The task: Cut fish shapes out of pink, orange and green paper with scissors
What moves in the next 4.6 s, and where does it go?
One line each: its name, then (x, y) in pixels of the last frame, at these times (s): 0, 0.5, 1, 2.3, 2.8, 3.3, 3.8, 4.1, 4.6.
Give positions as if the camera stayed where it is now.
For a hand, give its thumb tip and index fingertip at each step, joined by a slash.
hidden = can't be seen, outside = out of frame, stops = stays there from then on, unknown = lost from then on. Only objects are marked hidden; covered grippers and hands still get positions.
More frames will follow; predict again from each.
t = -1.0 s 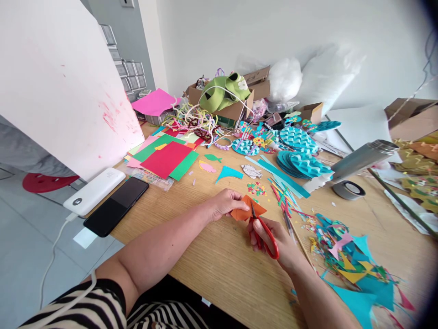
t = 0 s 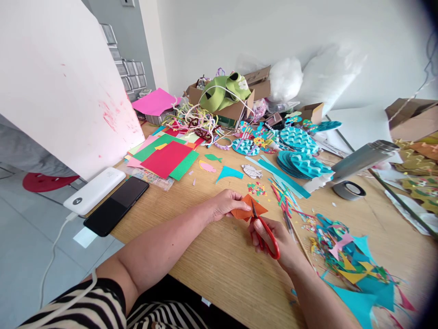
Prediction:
red-handled scissors: (261, 229) (261, 230) (262, 230) (261, 230) (261, 230) (262, 228) (265, 230) (267, 229) (271, 231)
left hand: (254, 210)/(252, 210) (252, 210)/(252, 210) (252, 211)/(252, 210) (252, 211)/(252, 211) (252, 210)/(251, 211) (253, 204)/(249, 207) (255, 197)/(247, 198) (254, 199)/(243, 198) (257, 207)/(249, 203)
right hand: (250, 223)/(254, 237) (250, 223)/(254, 237) (250, 224)/(254, 240) (250, 224)/(256, 241) (249, 226)/(255, 239) (250, 222)/(255, 236) (253, 221)/(256, 238) (254, 219)/(256, 234) (260, 218)/(255, 234)

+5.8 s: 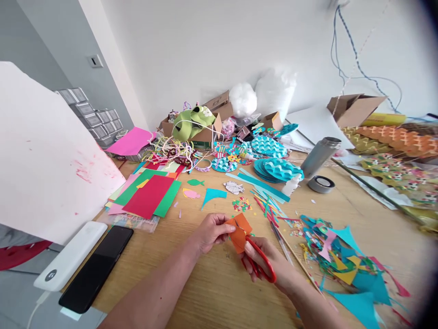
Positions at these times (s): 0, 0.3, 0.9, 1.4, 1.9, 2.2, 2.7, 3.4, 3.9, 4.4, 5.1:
red-handled scissors: (255, 256) (264, 235) (262, 200) (258, 200) (256, 200) stops
orange paper piece: (240, 231) (245, 212) (244, 183) stops
left hand: (239, 228)/(233, 229) (243, 207)/(236, 209) (247, 173)/(243, 183) (240, 181)/(238, 185) (240, 179)/(236, 185) (239, 176)/(232, 184) (241, 177)/(235, 185) stops
right hand: (242, 243)/(242, 260) (248, 221)/(244, 240) (247, 190)/(251, 211) (245, 191)/(247, 209) (246, 188)/(244, 209) (244, 188)/(241, 208) stops

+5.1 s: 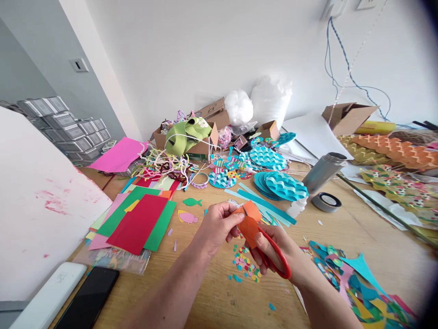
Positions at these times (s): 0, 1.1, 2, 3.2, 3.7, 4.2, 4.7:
orange paper piece: (249, 223) (248, 224) (247, 224) (247, 225) (247, 225) (247, 225) (239, 221)

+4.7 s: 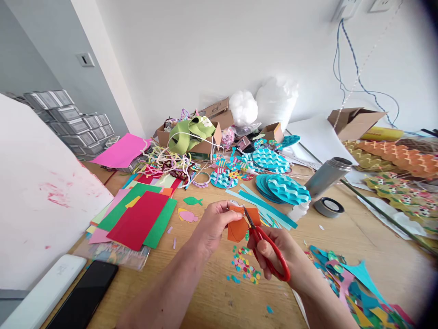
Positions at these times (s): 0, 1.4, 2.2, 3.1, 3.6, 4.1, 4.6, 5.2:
red-handled scissors: (264, 243) (260, 244) (263, 247) (265, 248) (273, 239) (268, 239) (263, 239) (258, 239)
orange paper piece: (241, 222) (233, 216) (234, 218) (235, 219) (244, 210) (239, 206) (236, 205) (233, 204)
left hand: (245, 215)/(241, 213) (244, 216)/(243, 220) (245, 220)/(243, 224) (244, 221)/(242, 226) (240, 201)/(246, 215) (246, 205)/(243, 209) (247, 209)/(242, 212) (247, 209)/(242, 211)
right hand: (255, 240)/(252, 250) (256, 247)/(248, 252) (257, 255)/(250, 255) (262, 253)/(258, 260) (270, 237)/(256, 246) (261, 237)/(250, 244) (254, 239)/(250, 247) (251, 239)/(248, 248)

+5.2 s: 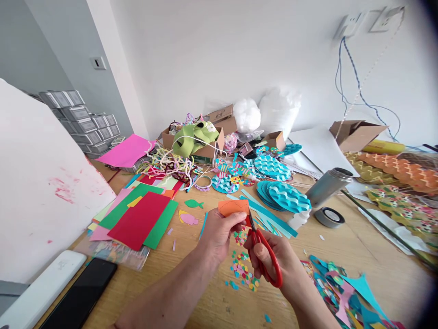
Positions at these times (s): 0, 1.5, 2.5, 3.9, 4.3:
right hand: (252, 243)/(248, 252) (253, 247)/(244, 251) stops

